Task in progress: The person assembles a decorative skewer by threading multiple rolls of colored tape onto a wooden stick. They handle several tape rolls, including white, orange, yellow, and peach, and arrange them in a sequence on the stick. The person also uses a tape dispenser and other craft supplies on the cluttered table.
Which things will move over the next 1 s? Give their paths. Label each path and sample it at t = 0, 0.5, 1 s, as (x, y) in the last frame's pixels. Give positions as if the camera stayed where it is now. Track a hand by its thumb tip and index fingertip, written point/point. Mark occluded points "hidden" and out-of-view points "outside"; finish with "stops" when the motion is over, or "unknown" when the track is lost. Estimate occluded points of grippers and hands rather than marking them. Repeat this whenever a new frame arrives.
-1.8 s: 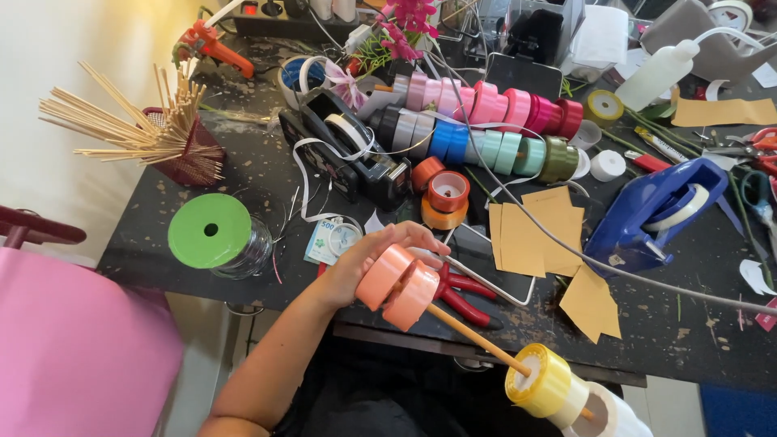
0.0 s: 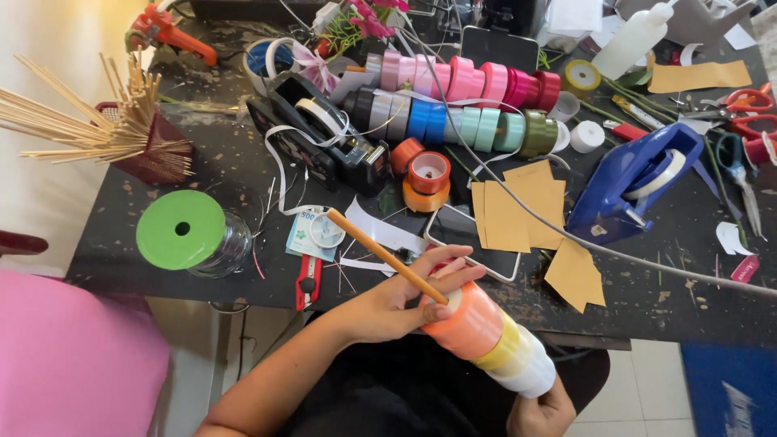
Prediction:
wooden stick: (419, 283) (418, 335) (460, 386)
peach ribbon roll: (456, 317) (464, 357) (523, 403)
peach ribbon roll: (480, 333) (490, 365) (555, 412)
left hand: (451, 309)/(477, 261) (453, 361)/(481, 310) (405, 392)/(431, 352)

